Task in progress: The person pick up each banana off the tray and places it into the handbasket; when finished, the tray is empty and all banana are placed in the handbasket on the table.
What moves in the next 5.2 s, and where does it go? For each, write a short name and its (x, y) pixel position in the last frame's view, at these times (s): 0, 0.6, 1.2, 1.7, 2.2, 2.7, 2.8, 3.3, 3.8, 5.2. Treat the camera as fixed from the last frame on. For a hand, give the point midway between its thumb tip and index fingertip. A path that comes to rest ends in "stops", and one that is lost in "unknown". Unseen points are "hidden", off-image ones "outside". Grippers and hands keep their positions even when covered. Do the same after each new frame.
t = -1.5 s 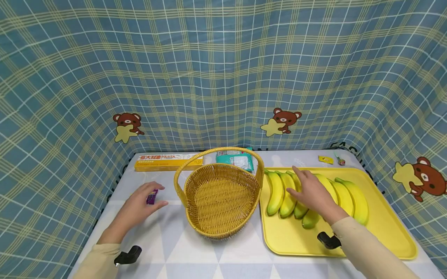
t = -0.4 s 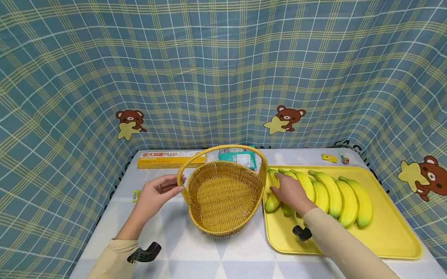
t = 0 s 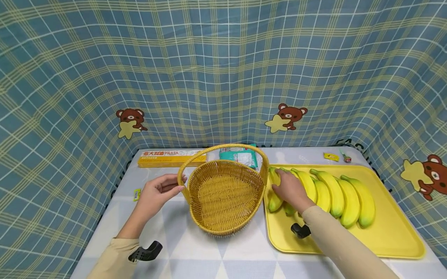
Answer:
yellow banana: (276, 190) (289, 189) (306, 205) (277, 207) (235, 188) (220, 198) (216, 201) stops
yellow banana: (290, 207) (290, 207) (290, 207) (290, 207) (290, 207) (290, 207) (290, 207) (290, 207) (290, 207) (293, 191)
right hand: (273, 177) (282, 177) (295, 193) (265, 195) (227, 179) (211, 189) (209, 192) (211, 190) (236, 191) (287, 183)

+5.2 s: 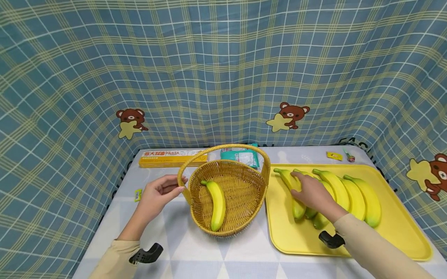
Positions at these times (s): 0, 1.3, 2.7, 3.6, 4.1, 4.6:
yellow banana: (295, 192) (246, 188) (231, 199) stops
yellow banana: (310, 211) (310, 211) (310, 211) (303, 192) (304, 196) (302, 204)
right hand: (289, 183) (238, 179) (245, 196) (300, 188) (298, 190) (293, 199)

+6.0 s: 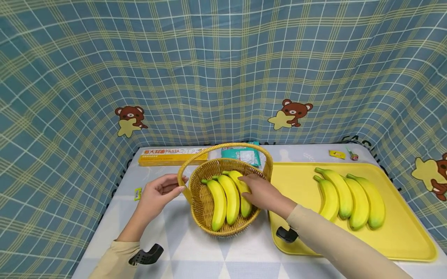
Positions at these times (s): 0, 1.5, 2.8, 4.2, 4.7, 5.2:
yellow banana: (330, 199) (323, 203) (237, 192) (214, 201) stops
right hand: (238, 187) (316, 194) (228, 186) (241, 191) (293, 191) (332, 184)

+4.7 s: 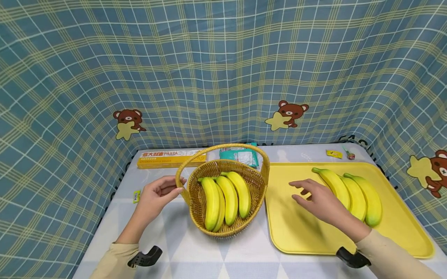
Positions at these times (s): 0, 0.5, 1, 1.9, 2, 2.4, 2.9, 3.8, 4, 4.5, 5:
yellow banana: (339, 189) (337, 189) (329, 193) (299, 208) (289, 207) (254, 193) (235, 189) (226, 196) stops
right hand: (290, 191) (329, 183) (322, 188) (289, 202) (279, 201) (244, 187) (226, 184) (235, 190) (251, 192) (304, 192) (349, 191)

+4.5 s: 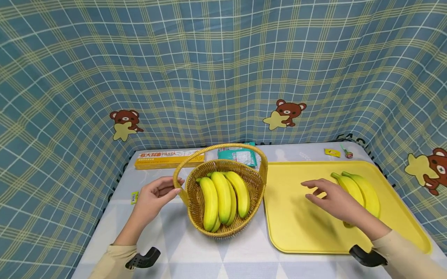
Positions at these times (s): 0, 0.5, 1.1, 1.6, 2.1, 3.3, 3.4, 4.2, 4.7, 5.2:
yellow banana: (353, 191) (353, 199) (340, 201) (326, 203) (284, 204) (236, 193) stops
right hand: (302, 191) (348, 189) (334, 190) (316, 193) (276, 194) (232, 183) (235, 185) (325, 186) (365, 186) (364, 186)

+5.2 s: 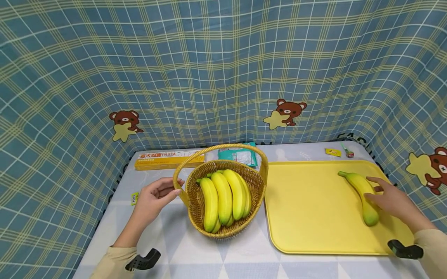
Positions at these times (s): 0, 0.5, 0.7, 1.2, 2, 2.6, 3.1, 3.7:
yellow banana: (365, 196) (357, 195) (353, 193) (331, 197) (258, 204) (215, 199) (202, 207) (200, 208)
right hand: (365, 185) (356, 184) (349, 183) (323, 187) (250, 194) (201, 187) (191, 198) (191, 202)

